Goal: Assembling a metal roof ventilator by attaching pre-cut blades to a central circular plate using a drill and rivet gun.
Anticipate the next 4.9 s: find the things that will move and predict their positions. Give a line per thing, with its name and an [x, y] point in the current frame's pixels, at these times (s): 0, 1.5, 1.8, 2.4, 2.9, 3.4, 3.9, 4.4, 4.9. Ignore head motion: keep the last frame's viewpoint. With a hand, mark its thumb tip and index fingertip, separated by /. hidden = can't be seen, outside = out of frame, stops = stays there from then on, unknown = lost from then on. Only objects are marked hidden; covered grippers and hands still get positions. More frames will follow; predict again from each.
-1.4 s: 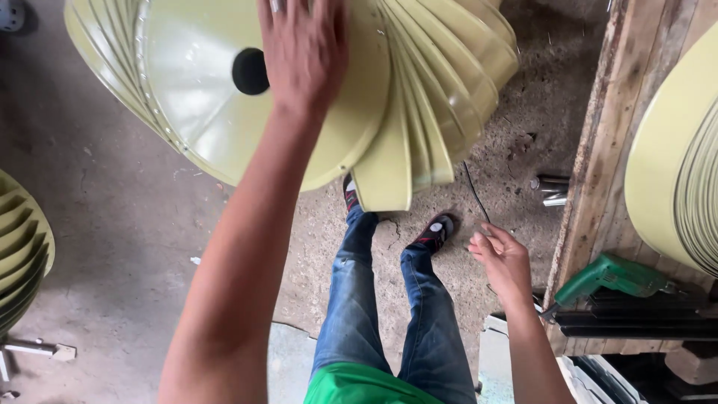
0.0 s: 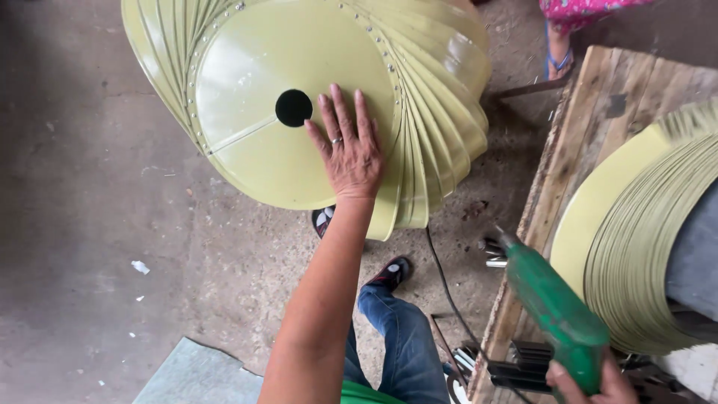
green electric drill: [555, 309] [467, 106] [466, 106] [425, 121] [408, 135] [405, 123] [413, 129] [422, 122] [422, 119]
right hand: [557, 364]/[571, 330] [472, 124]/[467, 94] [472, 125]/[463, 93] [441, 155]/[446, 93] [439, 171]/[432, 102] [443, 166]/[434, 96] [456, 177]/[438, 105] [461, 176]/[444, 100] [459, 173]/[445, 96]

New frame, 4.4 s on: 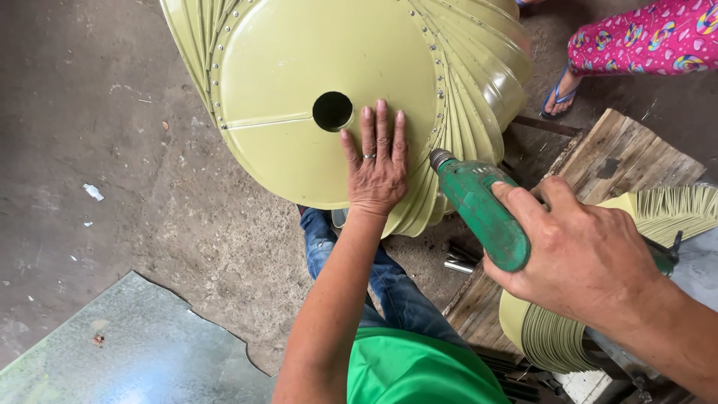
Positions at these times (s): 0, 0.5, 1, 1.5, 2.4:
green electric drill: [484, 210] [484, 205] [480, 205] [474, 194] [520, 373]
right hand: [495, 258]/[503, 185] [495, 255]/[504, 179] [492, 255]/[501, 179] [477, 245]/[491, 171] [518, 396]/[524, 357]

